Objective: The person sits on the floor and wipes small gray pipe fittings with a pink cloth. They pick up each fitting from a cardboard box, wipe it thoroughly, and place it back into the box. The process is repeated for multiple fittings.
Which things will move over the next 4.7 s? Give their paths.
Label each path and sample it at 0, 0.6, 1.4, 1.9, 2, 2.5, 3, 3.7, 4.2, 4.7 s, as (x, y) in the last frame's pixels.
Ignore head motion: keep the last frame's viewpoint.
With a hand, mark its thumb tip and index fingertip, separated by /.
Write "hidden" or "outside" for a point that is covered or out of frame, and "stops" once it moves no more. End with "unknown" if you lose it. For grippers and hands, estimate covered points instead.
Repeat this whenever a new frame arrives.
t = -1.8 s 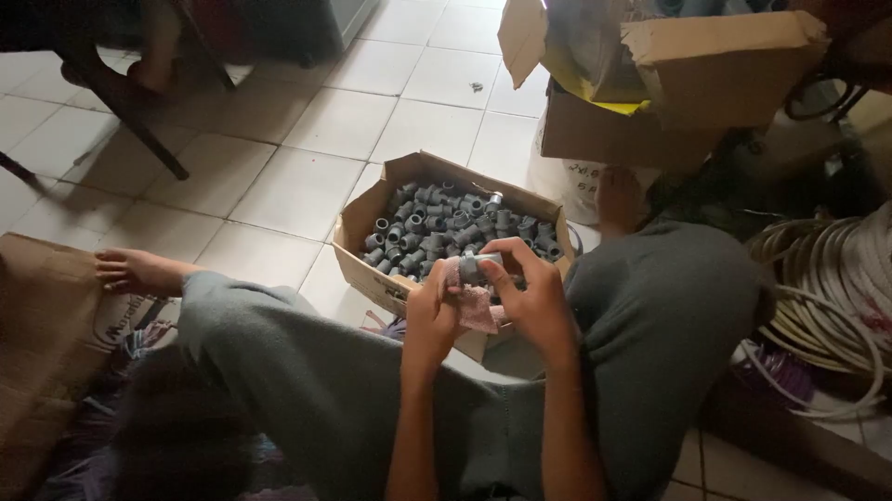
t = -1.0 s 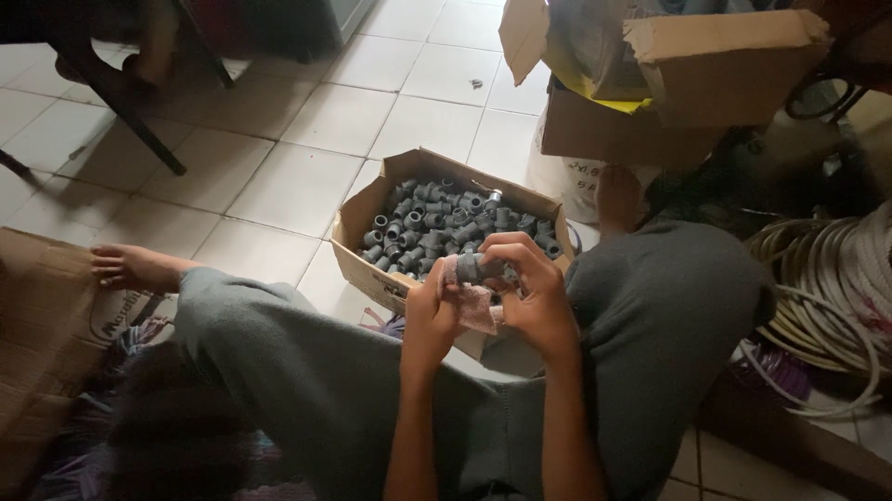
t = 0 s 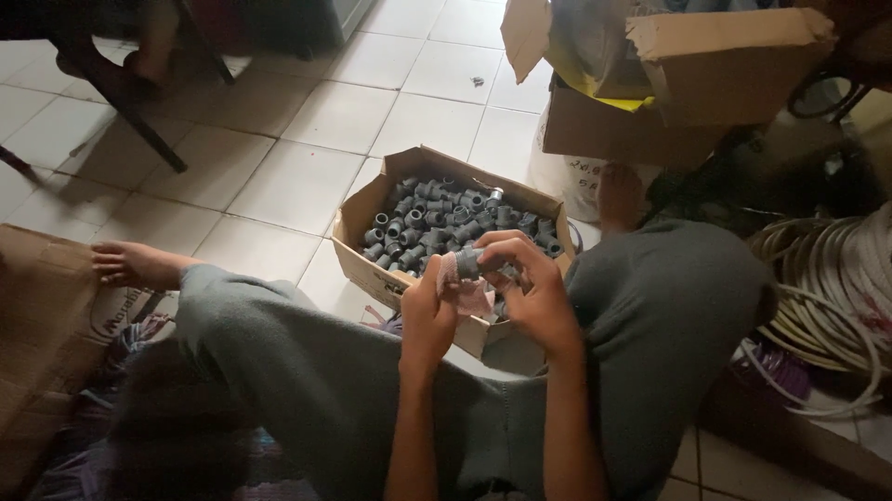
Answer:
pink cloth: (468, 295) (470, 298) (470, 300) (394, 297) (342, 308) (211, 381) (181, 395) (207, 333) (291, 271) (201, 274)
gray pipe fitting: (477, 263) (478, 263) (474, 261) (477, 254) (470, 256) (400, 299) (356, 301) stops
left hand: (450, 283)/(457, 283) (450, 283)/(460, 283) (448, 279)/(468, 277) (339, 283)/(356, 274) (286, 301)/(303, 293) (133, 403)/(168, 384) (88, 428)/(137, 425) (144, 368)/(113, 356) (314, 304)/(269, 287) (166, 284)/(177, 268)
right hand: (485, 273)/(479, 258) (485, 271)/(483, 248) (489, 263)/(484, 243) (474, 251)/(485, 228) (472, 246)/(481, 230) (387, 307)/(391, 295) (360, 303)/(349, 292) (341, 238)/(327, 233) (450, 265)/(439, 241) (307, 261)/(307, 237)

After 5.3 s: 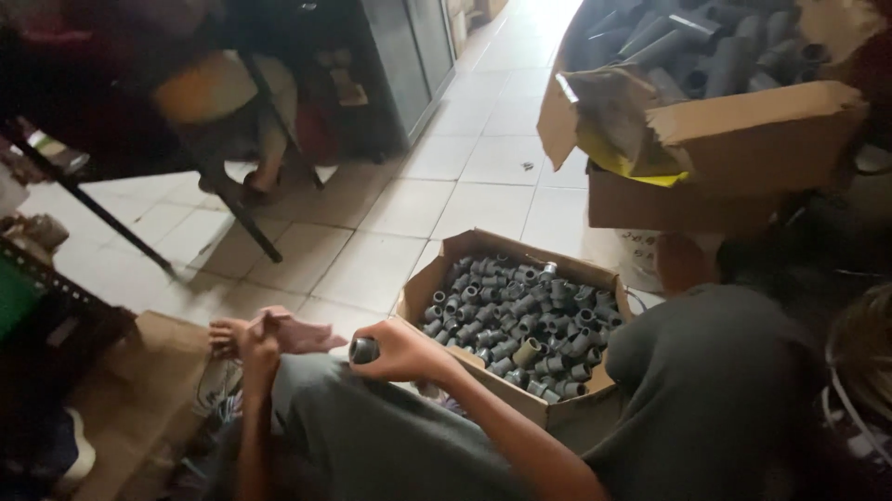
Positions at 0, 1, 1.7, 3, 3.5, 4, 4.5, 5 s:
pink cloth: (297, 334) (336, 413) (448, 340) (482, 327) (480, 352) (476, 355) (464, 344) (464, 355)
gray pipe fitting: (364, 351) (467, 362) (532, 333) (530, 314) (524, 319) (527, 323) (500, 325) (512, 322)
left hand: (279, 317)/(285, 327) (325, 438)/(353, 390) (448, 359)/(409, 308) (488, 337)/(463, 312) (475, 341)/(469, 340) (477, 360)/(480, 343) (449, 333)/(460, 325) (445, 334)/(450, 320)
right hand: (347, 374)/(351, 360) (426, 374)/(436, 355) (507, 353)/(533, 314) (519, 320)/(535, 303) (508, 334)/(543, 302) (541, 316)/(543, 299) (493, 340)/(514, 306) (523, 323)/(522, 294)

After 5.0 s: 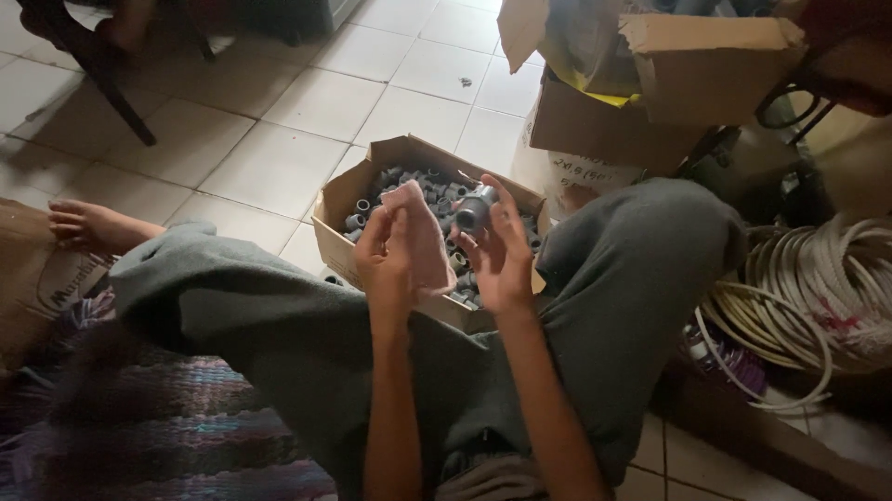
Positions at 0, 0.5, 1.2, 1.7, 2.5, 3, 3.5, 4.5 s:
pink cloth: (421, 239) (435, 264) (436, 264) (439, 255) (447, 271) (448, 274) (443, 252) (444, 261)
left hand: (403, 213)/(408, 200) (412, 214)/(429, 219) (450, 219)/(437, 212) (449, 224)/(450, 213) (459, 227)/(451, 217) (462, 224)/(452, 215) (466, 229)/(458, 214) (464, 224)/(446, 211)
right hand: (491, 207)/(486, 182) (499, 207)/(490, 183) (501, 208)/(507, 180) stops

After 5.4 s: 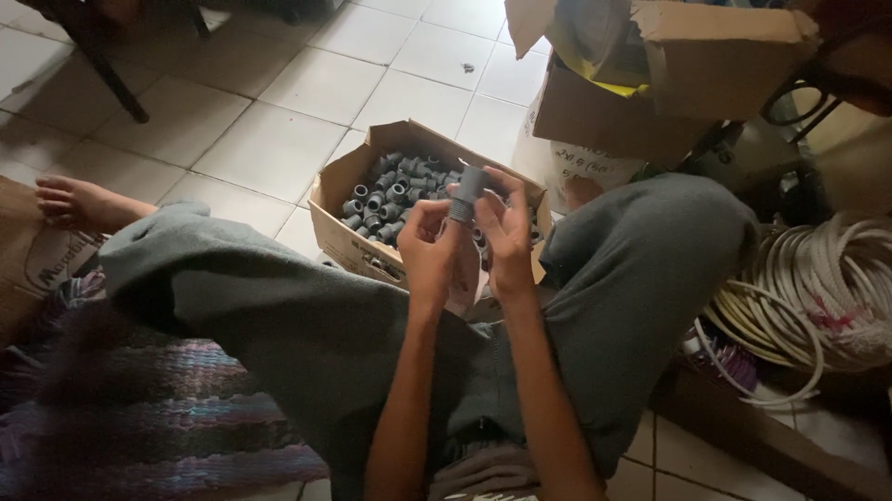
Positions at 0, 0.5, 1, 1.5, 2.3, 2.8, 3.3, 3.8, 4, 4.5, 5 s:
pink cloth: (463, 271) (455, 265) (460, 271) (455, 267) (446, 265) (441, 253) (447, 257) (446, 253) (447, 251) (451, 254) (460, 253)
gray pipe fitting: (466, 193) (440, 186) (470, 182) (448, 196) (420, 194) (421, 196) (419, 198) (421, 197) (419, 198) (418, 197) (431, 202)
left hand: (461, 215)/(455, 202) (440, 205)/(444, 216) (464, 207)/(473, 212) (434, 190)/(446, 175) (429, 193)/(437, 175) (422, 203)/(431, 181) (418, 201)/(425, 178) (419, 205)/(422, 181) (413, 204)/(417, 179) (416, 204)/(414, 177) (431, 207)/(431, 183)
right hand: (496, 198)/(513, 158) (480, 198)/(500, 154) (479, 203)/(502, 155) (474, 214)/(459, 174) (425, 229)/(438, 196) (450, 214)/(452, 201) (446, 217)/(440, 206) (455, 225)/(448, 200) (452, 218)/(450, 206) (456, 214)/(444, 202) (461, 214)/(460, 204)

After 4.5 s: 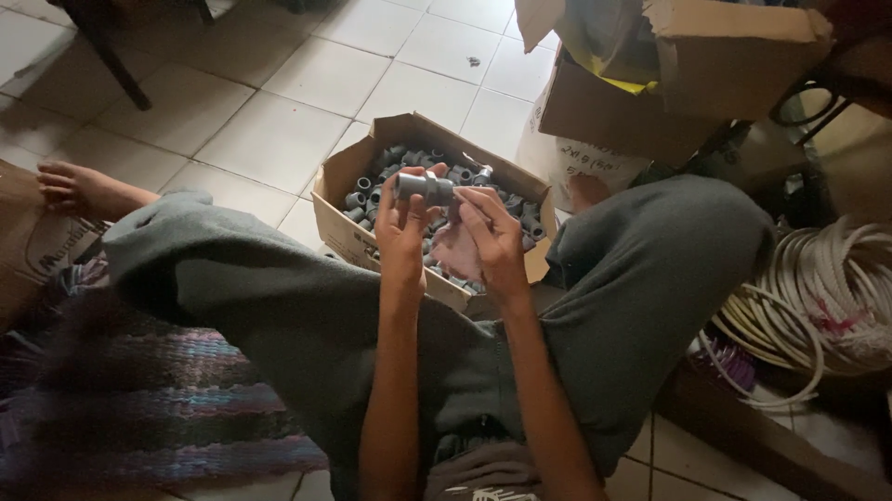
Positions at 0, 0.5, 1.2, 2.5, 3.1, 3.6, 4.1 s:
pink cloth: (457, 248) (466, 247) (476, 250) (504, 240) (486, 202) (473, 193) (523, 208)
gray pipe fitting: (425, 189) (439, 195) (475, 187) (480, 198) (499, 195) (523, 194) (518, 202)
left hand: (424, 196)/(422, 169) (439, 199)/(439, 175) (464, 209)/(452, 168) (447, 208)/(443, 194) (408, 195)/(401, 185) (390, 184)/(383, 171) (491, 223)/(488, 192)
right hand: (463, 207)/(451, 195) (468, 207)/(467, 198) (492, 199)/(485, 185) (493, 209)/(508, 178) (512, 208)/(532, 170) (537, 206)/(567, 167) (527, 213)/(585, 165)

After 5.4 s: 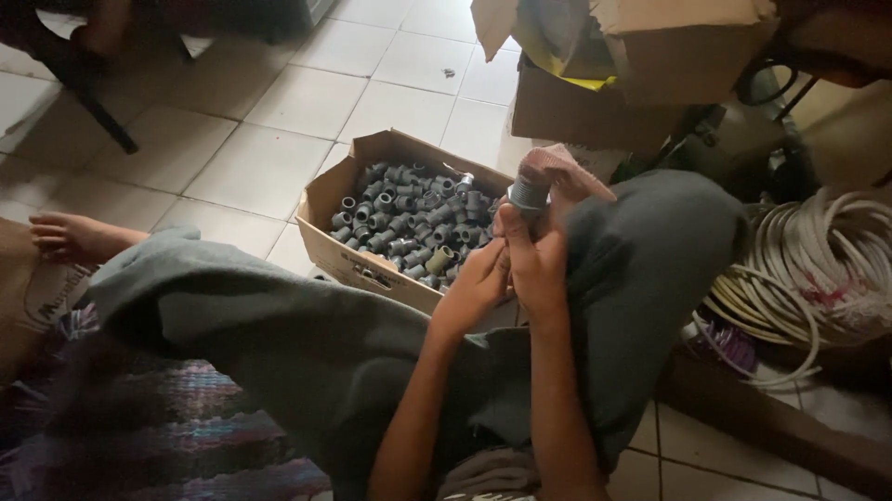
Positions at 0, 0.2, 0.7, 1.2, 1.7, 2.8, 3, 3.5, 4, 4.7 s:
pink cloth: (553, 178) (560, 178) (569, 179) (564, 180) (570, 183) (507, 232) (503, 232) (473, 214) (426, 217) (442, 228)
gray pipe fitting: (528, 193) (537, 193) (557, 187) (548, 189) (560, 191) (532, 189) (528, 188) (561, 179) (498, 207) (496, 219)
left hand: (512, 245)/(522, 263) (519, 246)/(528, 273) (531, 259)/(529, 280) (530, 261)/(532, 279) (534, 266)/(535, 281) (506, 257)/(504, 202) (493, 250)/(492, 206) (460, 231)/(458, 210) (403, 217)/(405, 204) (433, 226)/(437, 211)
right hand: (509, 206)/(505, 204) (516, 205)/(514, 200) (540, 200)/(533, 199) (523, 204)/(524, 197) (532, 206)/(534, 197) (535, 210)/(512, 198) (542, 197)/(501, 189) (541, 186)/(529, 193) (530, 196)/(509, 188) (508, 197)/(492, 192)

